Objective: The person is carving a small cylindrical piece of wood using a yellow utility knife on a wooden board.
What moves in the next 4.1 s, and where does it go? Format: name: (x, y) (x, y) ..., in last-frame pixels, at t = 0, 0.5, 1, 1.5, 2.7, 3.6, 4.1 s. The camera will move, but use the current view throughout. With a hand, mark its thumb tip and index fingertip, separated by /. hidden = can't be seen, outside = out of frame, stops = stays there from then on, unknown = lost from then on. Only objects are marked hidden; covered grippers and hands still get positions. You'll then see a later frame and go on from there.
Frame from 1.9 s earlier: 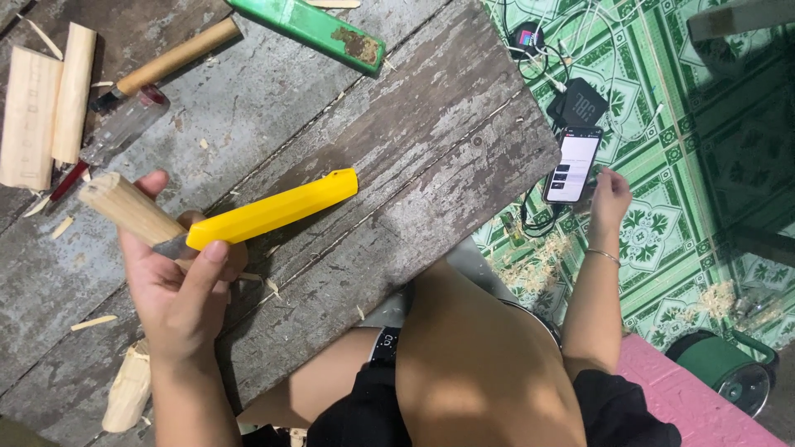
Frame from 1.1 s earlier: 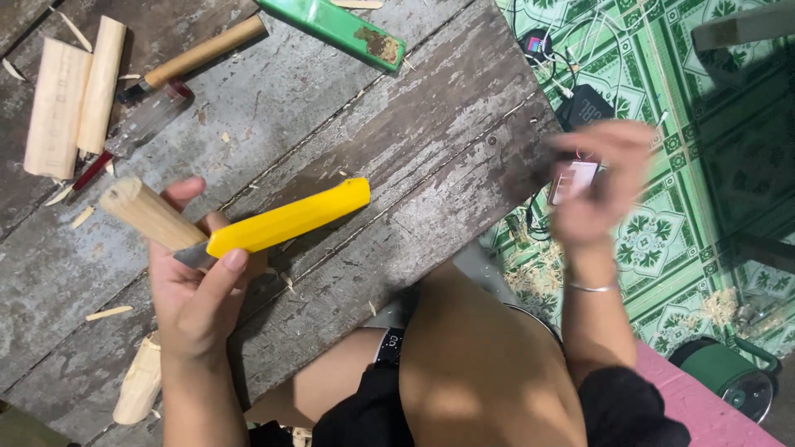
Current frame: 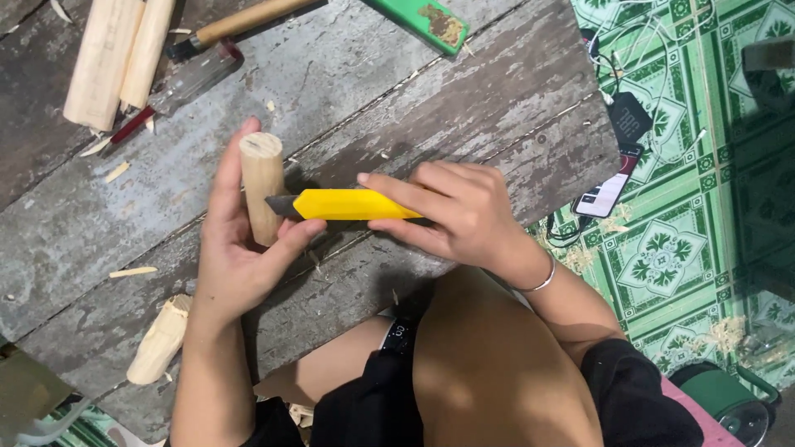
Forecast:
yellow utility knife: (366, 205) (365, 210) (365, 216) (368, 212) (348, 214) (348, 209) (347, 207)
cylindrical wood piece: (265, 189) (274, 196) (271, 198) (274, 200) (244, 219) (245, 211) (242, 207)
left hand: (316, 230)/(253, 133) (321, 239)/(279, 141) (326, 247)/(269, 139) (324, 238)/(279, 151) (306, 238)/(290, 206) (308, 230)/(292, 194) (306, 228)/(290, 194)
right hand: (373, 217)/(368, 176) (372, 222)/(365, 177) (375, 231)/(363, 183) (375, 228)/(367, 180) (720, 175)/(717, 162) (640, 181)/(630, 170) (633, 186)/(630, 169)

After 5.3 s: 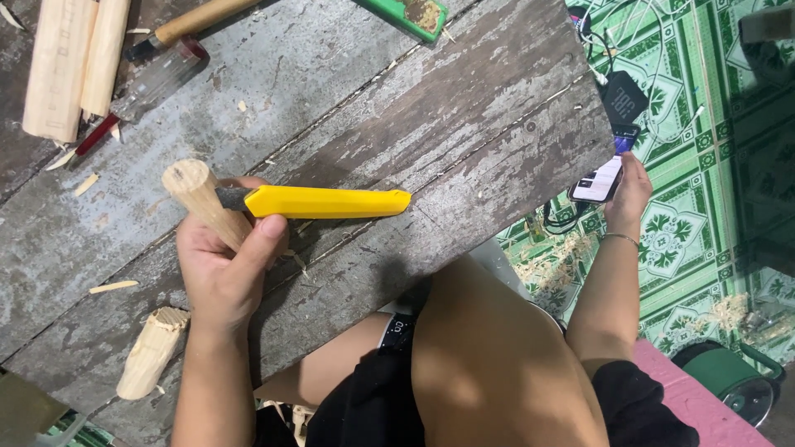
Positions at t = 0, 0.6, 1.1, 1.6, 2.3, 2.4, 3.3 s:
right hand: (629, 157)/(622, 151) (632, 157)/(623, 153) (645, 150)/(628, 157) (603, 141)/(651, 121) (594, 127)/(643, 112) (589, 126)/(642, 110) (592, 134)/(640, 118)

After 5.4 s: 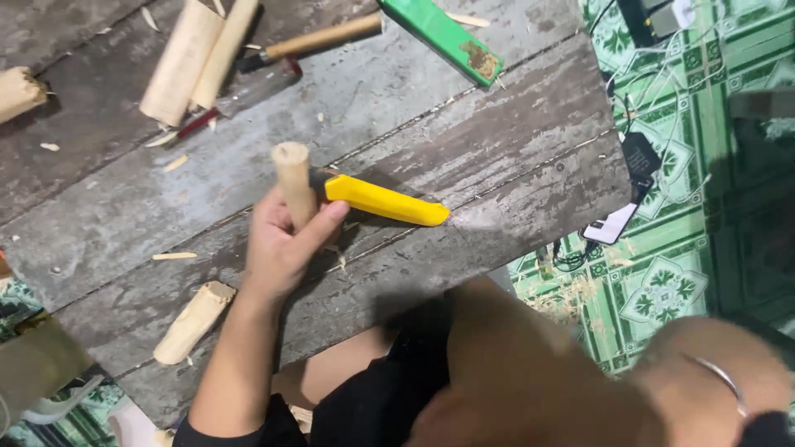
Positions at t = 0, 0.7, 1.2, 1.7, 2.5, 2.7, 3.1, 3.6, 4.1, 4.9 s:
yellow utility knife: (383, 201) (534, 238) (414, 203) (376, 221) (370, 221) stops
cylindrical wood piece: (296, 184) (496, 194) (336, 186) (282, 210) (272, 214) stops
smartphone: (619, 212) (619, 212) (619, 212) (645, 212) (646, 209) (642, 207) (639, 204) (633, 200) (636, 201) (628, 195)
left hand: (339, 207)/(328, 194) (515, 229)/(512, 214) (372, 217)/(361, 208) (331, 232)/(323, 208) (323, 236)/(319, 204) stops

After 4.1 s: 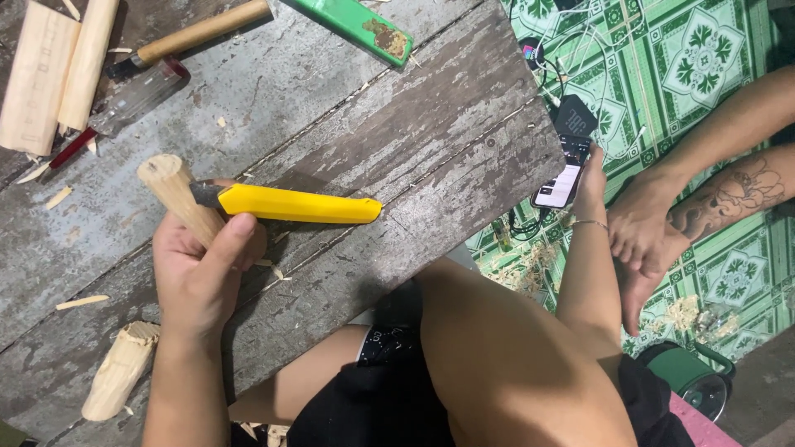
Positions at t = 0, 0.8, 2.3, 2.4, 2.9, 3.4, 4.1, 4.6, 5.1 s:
smartphone: (562, 173) (563, 174) (562, 176) (561, 178) (534, 204) stops
right hand: (586, 133)/(575, 151) (577, 161)/(577, 167) (596, 173)/(580, 173) (595, 174)/(578, 173) (588, 164)/(589, 167) (564, 159)/(595, 122) (569, 157)/(593, 126) (584, 153)/(606, 134) (556, 185)/(557, 181)

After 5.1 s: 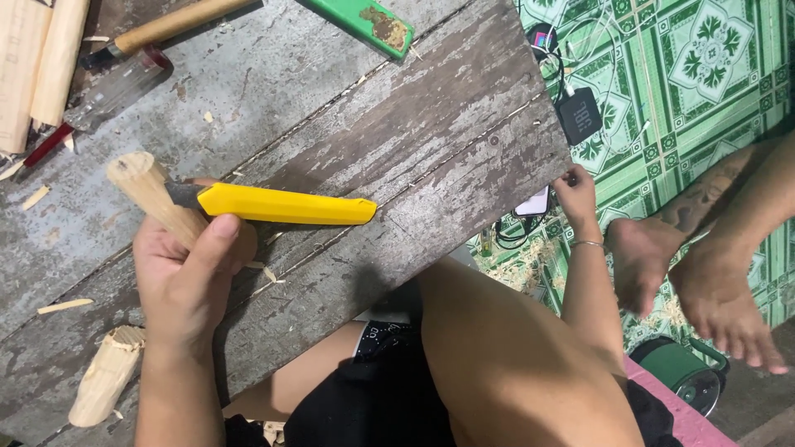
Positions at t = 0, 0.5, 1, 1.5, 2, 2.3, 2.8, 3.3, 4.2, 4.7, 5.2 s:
smartphone: (534, 199) (534, 199) (534, 199) (534, 199) (534, 199) (534, 199) (534, 199) (534, 199) (540, 194) (549, 175) (573, 163)
left hand: (227, 227)/(218, 187) (228, 229)/(219, 189) (228, 226)/(216, 188) (232, 224)/(222, 187) (231, 225)/(222, 192) (225, 223)/(215, 209) (227, 223)/(212, 220) (226, 222)/(209, 221) (219, 221)/(209, 221) (216, 220)/(211, 208) (217, 219)/(213, 201)
right hand: (558, 180)/(559, 176) (547, 187)/(556, 173) (545, 187)/(555, 169) (545, 187)/(555, 174) (553, 180)/(555, 171) (557, 179)/(560, 170) (551, 182)/(555, 171) (572, 168)/(563, 190) (566, 166)/(542, 171) (550, 202)/(551, 164) (569, 192)/(571, 158)

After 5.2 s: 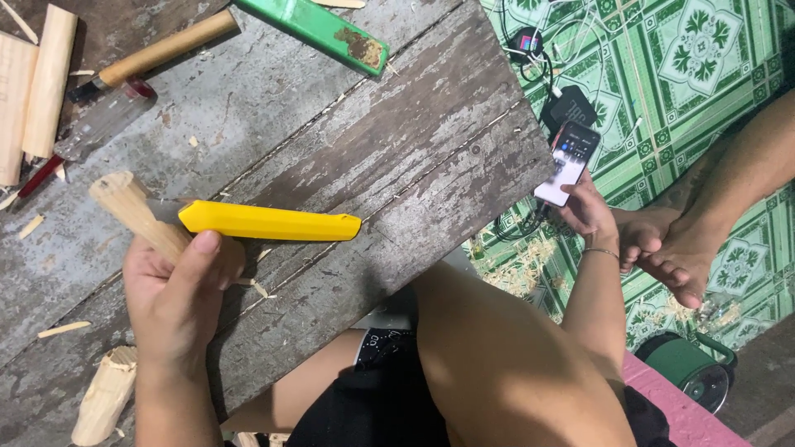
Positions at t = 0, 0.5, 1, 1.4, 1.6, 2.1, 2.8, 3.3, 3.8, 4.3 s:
smartphone: (568, 164) (578, 146) (576, 148) (572, 149) stops
left hand: (207, 238)/(204, 220) (209, 238)/(195, 235) (211, 236)/(205, 226) (210, 236)/(202, 227) (210, 236)/(199, 237) (212, 233)/(201, 235) (212, 233)/(202, 228) (209, 233)/(200, 237) (210, 230)/(199, 232) (207, 232)/(196, 231)
right hand: (566, 192)/(566, 159) (583, 154)/(581, 148) (581, 152)/(586, 145) (563, 165)/(577, 141) (557, 178)/(588, 144) (563, 172)/(587, 146) (557, 181)/(588, 148) (571, 166)/(585, 157) (571, 165)/(578, 158) (582, 170)/(602, 147)

